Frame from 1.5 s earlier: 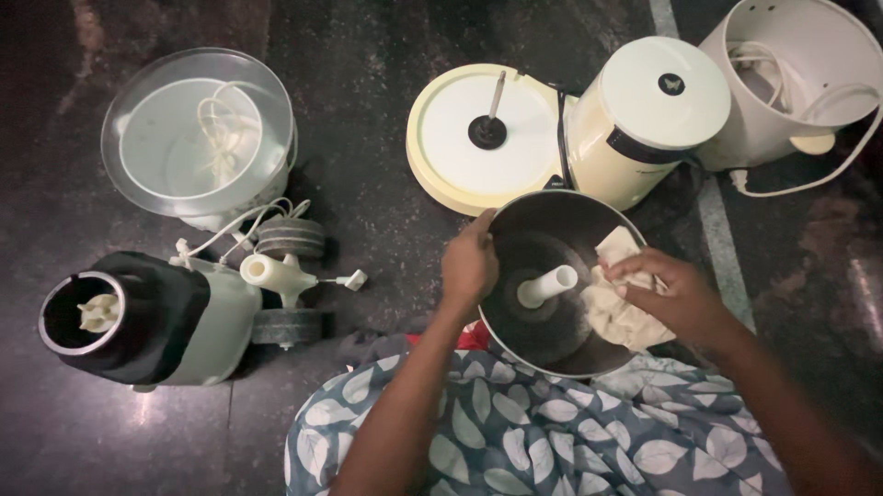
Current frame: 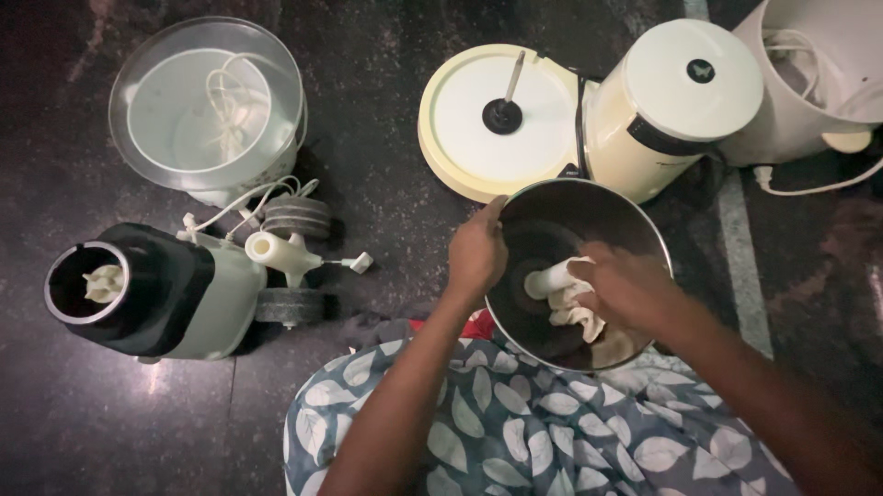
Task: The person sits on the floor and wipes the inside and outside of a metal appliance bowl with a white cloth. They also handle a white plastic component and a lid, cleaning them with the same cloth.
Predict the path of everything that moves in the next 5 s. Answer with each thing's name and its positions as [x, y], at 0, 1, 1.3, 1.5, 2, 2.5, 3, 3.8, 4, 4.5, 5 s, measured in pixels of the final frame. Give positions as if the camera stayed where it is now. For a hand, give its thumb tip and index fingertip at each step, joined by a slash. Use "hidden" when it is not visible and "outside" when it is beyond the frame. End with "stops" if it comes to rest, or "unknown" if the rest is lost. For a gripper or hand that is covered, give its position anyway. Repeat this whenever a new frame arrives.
steel grinder drum with white center tube: [577, 274] [577, 275] [578, 276] [579, 277] [576, 279] [571, 276] [567, 276] [549, 266] [549, 266] stops
white cloth: [577, 299] [569, 289] [581, 297] [575, 302] [582, 314] [580, 302] [566, 305] [543, 301] [547, 292] [560, 293] [546, 294]
left hand: [495, 226]/[503, 198] [494, 224]/[502, 197] [494, 224]/[502, 198] [492, 225]/[501, 196] [492, 226]/[499, 199] [491, 225]/[500, 199] [486, 227]/[491, 202] [471, 225]/[467, 207] stops
right hand: [582, 303]/[571, 271] [581, 284]/[559, 269] [572, 269]/[573, 264] [577, 269]/[576, 258] [590, 268]/[594, 253] [562, 284]/[568, 269] [563, 267]/[579, 275] [544, 285]/[527, 258] [549, 269]/[529, 250] [554, 262]/[550, 251] [556, 254]/[571, 254]

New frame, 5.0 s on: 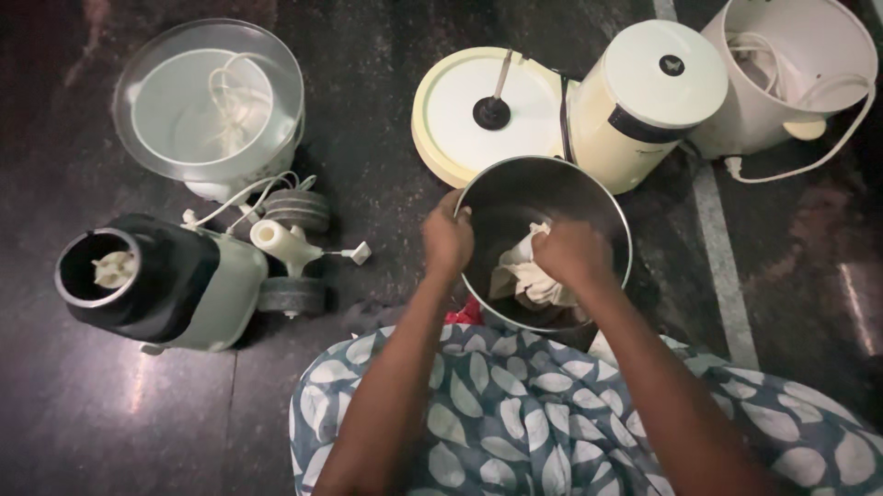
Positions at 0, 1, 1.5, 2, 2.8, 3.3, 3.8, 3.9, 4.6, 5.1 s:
steel grinder drum with white center tube: [542, 244] [557, 250] [559, 255] [558, 246] [570, 265] stops
white cloth: [535, 276] [556, 278] [567, 284] [569, 275] [567, 295] [600, 289] [580, 298] [569, 298] [548, 300] [602, 277]
left hand: [464, 209]/[463, 191] [485, 266]/[473, 237] [490, 208]/[485, 196] [487, 206]/[491, 186] [491, 241]/[487, 218] [496, 217]/[502, 197] stops
right hand: [543, 236]/[556, 238] [556, 241]/[560, 238] [560, 257]/[564, 247] [558, 243]/[562, 237] [567, 252]/[583, 253] [569, 262]/[571, 253] [564, 258]/[582, 260] [564, 251]/[573, 245] [554, 279]/[562, 259] [591, 260]/[577, 257]

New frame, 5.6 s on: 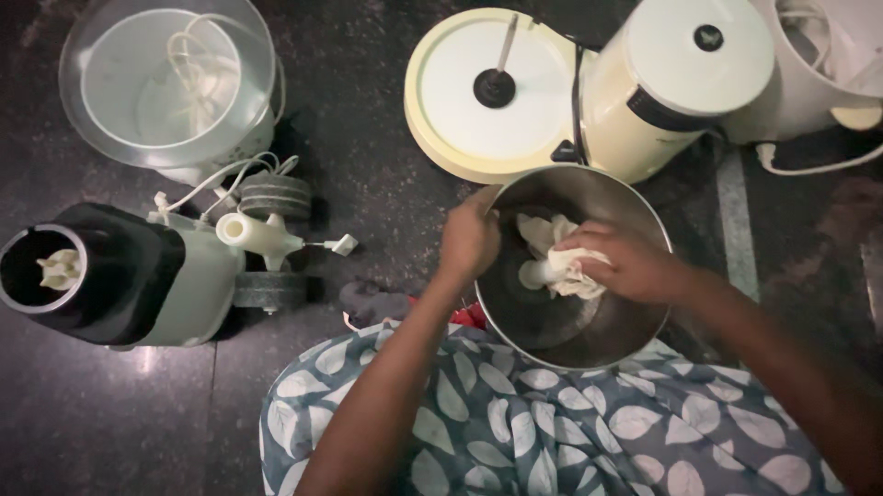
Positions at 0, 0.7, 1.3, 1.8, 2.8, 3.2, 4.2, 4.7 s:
white cloth: [568, 259] [574, 283] [576, 315] [564, 293] [593, 291] [550, 286] [586, 283] [573, 284]
right hand: [576, 268]/[554, 251] [585, 270]/[591, 267] [604, 275]/[597, 274] [578, 265]/[571, 258] [607, 268]/[624, 249] [553, 280]/[564, 267] [591, 275]/[575, 243] [575, 263]/[573, 259]

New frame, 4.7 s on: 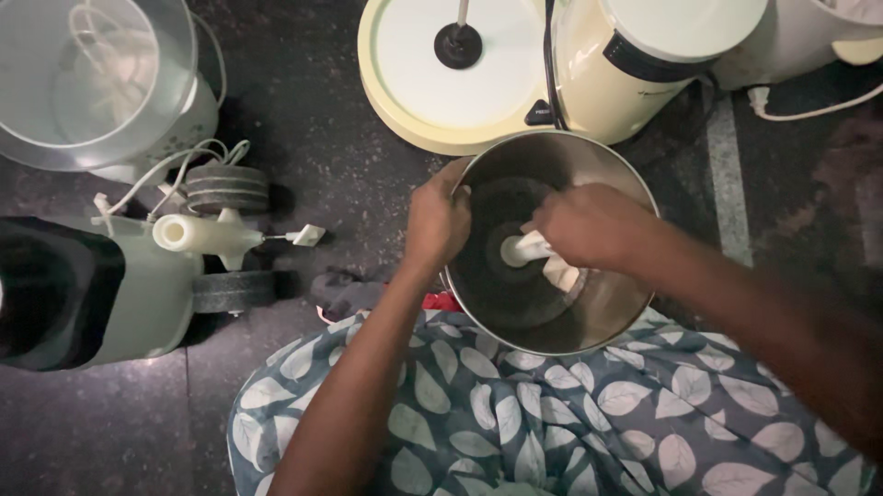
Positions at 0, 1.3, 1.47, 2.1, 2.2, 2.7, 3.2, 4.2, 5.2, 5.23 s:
white cloth: [556, 263] [524, 283] [532, 279] [563, 260] [521, 190] [545, 219] [558, 344] [617, 194] [462, 198] [455, 208]
left hand: [462, 189]/[474, 156] [470, 189]/[480, 160] [472, 186]/[482, 158] [473, 189]/[485, 159] [470, 193]/[484, 159] [475, 190]/[486, 159] [479, 186]/[481, 158] [474, 193]/[481, 164] [400, 138]/[472, 157] [400, 139]/[470, 157]
right hand: [558, 241]/[556, 237] [517, 309]/[522, 302] [488, 258]/[491, 245] [561, 244]/[552, 239] [563, 210]/[533, 198] [551, 244]/[545, 230] [571, 358]/[536, 327] [608, 197]/[625, 178] [448, 168]/[470, 198] [443, 183]/[465, 206]

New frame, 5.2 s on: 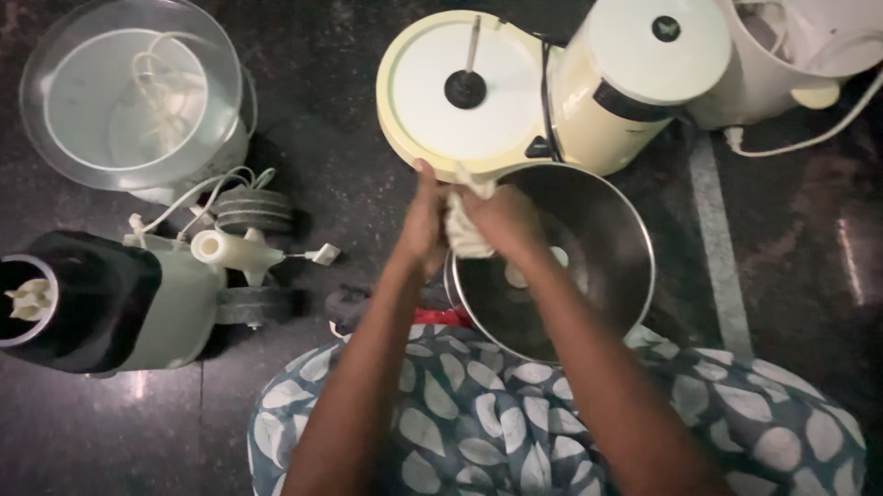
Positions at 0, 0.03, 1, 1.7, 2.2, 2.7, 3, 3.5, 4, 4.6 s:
white cloth: [469, 216] [463, 225] [513, 176] [637, 290] [539, 257] [598, 226] [542, 275] [540, 266] [547, 286] [570, 225]
left hand: [416, 162]/[478, 180] [415, 163]/[476, 181] [471, 209]/[478, 181] [477, 209]/[485, 183] [476, 209]/[486, 183] [476, 205]/[485, 180] [479, 205]/[487, 181] [482, 205]/[493, 180] [488, 201]/[499, 178] [481, 204]/[490, 179]
right hand: [457, 189]/[476, 216] [453, 202]/[472, 224] [538, 197]/[495, 147] [633, 283]/[641, 284] [547, 279]/[530, 226] [586, 238]/[610, 193] [552, 281]/[542, 248] [522, 263]/[524, 240] [562, 279]/[558, 265] [544, 269]/[531, 216]

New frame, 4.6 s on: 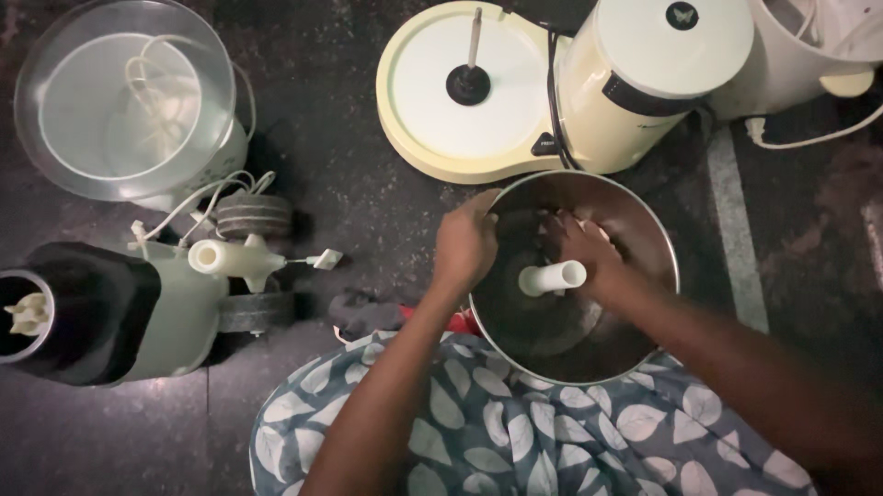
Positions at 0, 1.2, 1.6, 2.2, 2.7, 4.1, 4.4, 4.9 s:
steel grinder drum with white center tube: [574, 277] [560, 272] [551, 264] [538, 262] [506, 266] [486, 301] stops
white cloth: [585, 230] [671, 236] [689, 248] [695, 257] [712, 247] [610, 245] [708, 335] [509, 150]
left hand: [492, 216]/[501, 189] [595, 310]/[606, 287] [524, 283]/[530, 275] [533, 287]/[535, 277] [540, 273]/[541, 254] [515, 346]/[525, 334] [468, 364]/[484, 355] [435, 339]/[453, 330]
right hand: [559, 277]/[544, 222] [661, 240]/[672, 218] [672, 251]/[682, 234] [683, 255]/[695, 234] [712, 246]/[724, 218] [643, 242]/[624, 240] [866, 374]/[849, 308] [525, 205]/[477, 144]

